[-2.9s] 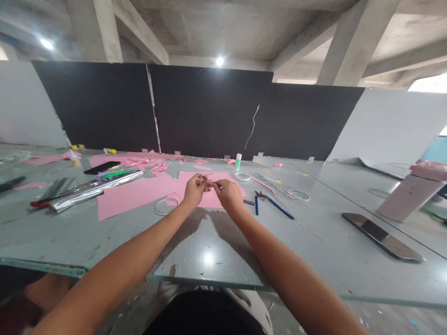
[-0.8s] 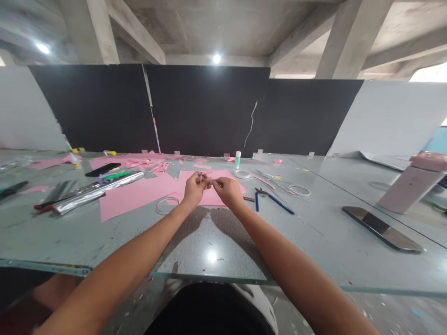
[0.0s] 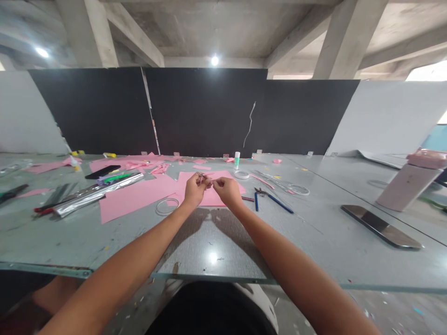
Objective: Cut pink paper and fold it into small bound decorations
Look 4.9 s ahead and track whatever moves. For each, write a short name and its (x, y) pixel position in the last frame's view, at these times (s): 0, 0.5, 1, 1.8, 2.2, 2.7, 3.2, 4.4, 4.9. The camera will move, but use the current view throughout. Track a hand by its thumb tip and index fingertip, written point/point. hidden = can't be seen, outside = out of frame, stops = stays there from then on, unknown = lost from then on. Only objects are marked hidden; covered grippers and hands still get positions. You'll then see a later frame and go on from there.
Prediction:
bunch of small folded pink paper strips: (211, 183) (210, 183) (210, 183) (210, 182) (210, 182) (210, 182) (210, 181) (200, 178) (205, 180)
left hand: (215, 179)/(207, 179) (214, 180)/(208, 180) (214, 179)/(209, 179) (210, 179)/(209, 178) (210, 180)/(209, 179) (211, 179)/(209, 179) (211, 178)/(209, 179) (204, 172)/(199, 175) (207, 175)/(203, 175)
right hand: (214, 183)/(212, 186) (213, 182)/(210, 187) (213, 183)/(209, 186) (214, 182)/(210, 185) (214, 182)/(210, 185) (215, 183)/(212, 186) (215, 182)/(212, 184) (221, 195)/(214, 192) (215, 183)/(211, 180)

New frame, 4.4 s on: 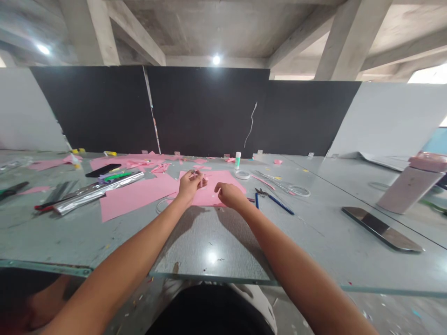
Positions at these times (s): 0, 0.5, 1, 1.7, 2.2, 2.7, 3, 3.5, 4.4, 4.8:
bunch of small folded pink paper strips: (200, 178) (206, 180) (212, 181) (211, 181) (212, 180) (212, 185) (213, 186) (212, 185) (208, 189) (208, 191)
left hand: (205, 172)/(200, 175) (207, 175)/(204, 174) (216, 177)/(209, 177) (214, 176)/(208, 177) (216, 180)/(210, 179) (215, 185)/(210, 184) (216, 187)/(213, 183) (214, 181)/(210, 181) (212, 178)/(211, 183) (215, 182)/(212, 188)
right hand: (222, 195)/(214, 192) (216, 183)/(212, 180) (217, 180)/(216, 182) (215, 182)/(213, 181) (215, 183)/(214, 184) (214, 189)/(215, 193) (213, 191)/(215, 193) (214, 189)/(214, 190) (208, 190)/(209, 192) (208, 195)/(214, 198)

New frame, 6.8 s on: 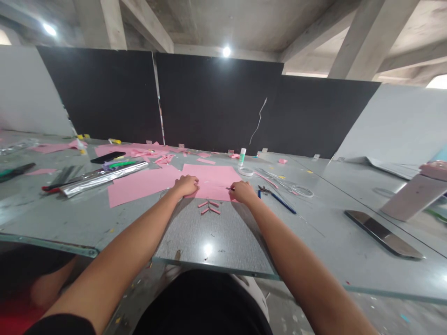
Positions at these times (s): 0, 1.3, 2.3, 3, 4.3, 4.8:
large pink paper sheet: (142, 184) (172, 154) (207, 217) (222, 226) (216, 222) (216, 222)
slim dark craft knife: (232, 189) (222, 184) (242, 184) (220, 218) (201, 225) (202, 222)
left hand: (198, 187)/(198, 182) (175, 154)/(177, 151) (202, 231)/(210, 231) (205, 244)/(209, 213) (199, 241)/(207, 212) (203, 235)/(208, 208)
right hand: (231, 191)/(231, 189) (216, 188)/(218, 183) (240, 187)/(237, 183) (227, 225)/(217, 225) (206, 230)/(200, 223) (208, 225)/(201, 220)

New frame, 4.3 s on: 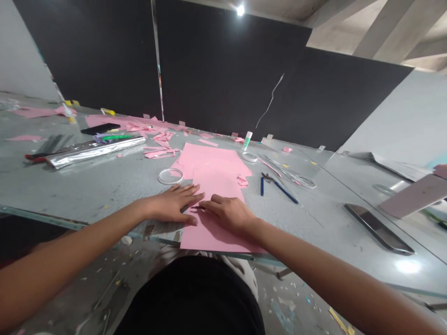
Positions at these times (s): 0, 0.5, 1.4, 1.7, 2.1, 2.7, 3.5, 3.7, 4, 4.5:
large pink paper sheet: (217, 209) (217, 209) (220, 197) (222, 200) (222, 200) (224, 198) (226, 202) (226, 202) (227, 198) (226, 198)
slim dark craft knife: (200, 207) (202, 205) (212, 206) (228, 206) (240, 207) (254, 203) (242, 239) (243, 240) (252, 243) (252, 206)
left hand: (196, 223)/(205, 195) (201, 217)/(207, 191) (199, 218)/(208, 192) (200, 217)/(208, 191) (207, 215)/(215, 193) (242, 214)/(241, 197) (230, 201)/(238, 194) (230, 201)/(237, 194) (230, 200)/(239, 195) (241, 218)/(243, 199)
right hand: (204, 212)/(198, 205) (206, 207)/(199, 202) (221, 208)/(209, 204) (237, 207)/(224, 202) (251, 208)/(237, 203) (267, 209)/(251, 199) (241, 238)/(231, 234) (244, 240)/(234, 236) (254, 239)/(242, 235) (260, 209)/(253, 206)

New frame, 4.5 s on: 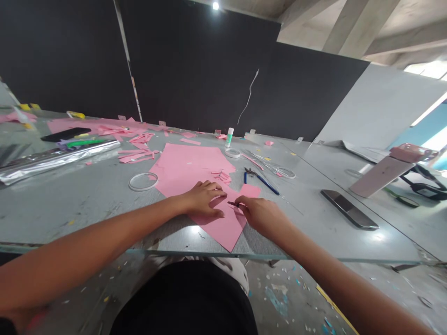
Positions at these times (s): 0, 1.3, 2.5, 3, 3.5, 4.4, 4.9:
large pink paper sheet: (210, 199) (211, 200) (192, 182) (190, 165) (183, 167) (179, 165) (179, 165)
slim dark craft knife: (236, 204) (248, 212) (261, 210) (229, 150) (239, 156) (207, 131) (235, 160)
small pink paper square: hidden hidden (250, 196) (226, 168) (225, 164) (218, 164) (225, 164)
left hand: (226, 218)/(227, 198) (224, 214)/(227, 198) (207, 190)/(207, 189) (202, 152)/(202, 154) (204, 165)/(204, 162) (209, 171)/(217, 170) (222, 167)/(221, 159)
right hand: (243, 206)/(237, 204) (260, 219)/(244, 210) (258, 209)/(261, 213) (231, 157)/(232, 155) (232, 160)/(236, 159) (211, 137)/(209, 134) (237, 162)/(234, 157)

